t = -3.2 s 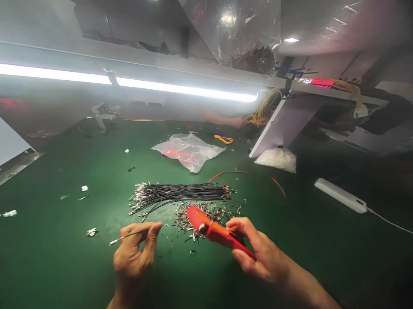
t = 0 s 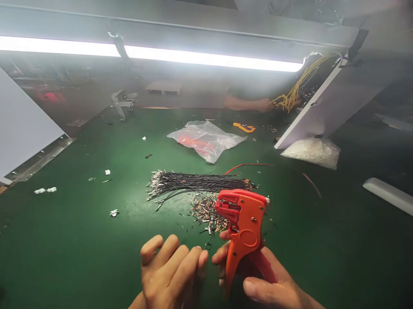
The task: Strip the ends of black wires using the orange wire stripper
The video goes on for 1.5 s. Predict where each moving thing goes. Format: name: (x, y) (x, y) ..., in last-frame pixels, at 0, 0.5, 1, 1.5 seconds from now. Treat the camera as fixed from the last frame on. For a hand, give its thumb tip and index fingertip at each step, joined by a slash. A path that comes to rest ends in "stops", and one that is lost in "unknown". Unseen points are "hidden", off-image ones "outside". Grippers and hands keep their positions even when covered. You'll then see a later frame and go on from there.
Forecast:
orange and red wire stripper: (246, 240) (229, 247) (229, 246) (233, 251)
single black wire: (210, 267) (210, 250) (214, 256) (214, 260)
left hand: (197, 251)/(200, 260) (200, 257)/(206, 265) (207, 259)/(211, 264) (209, 264)/(211, 268)
right hand: (249, 293)/(225, 240) (239, 308)/(207, 266) (229, 299)/(216, 294) (233, 304)/(223, 293)

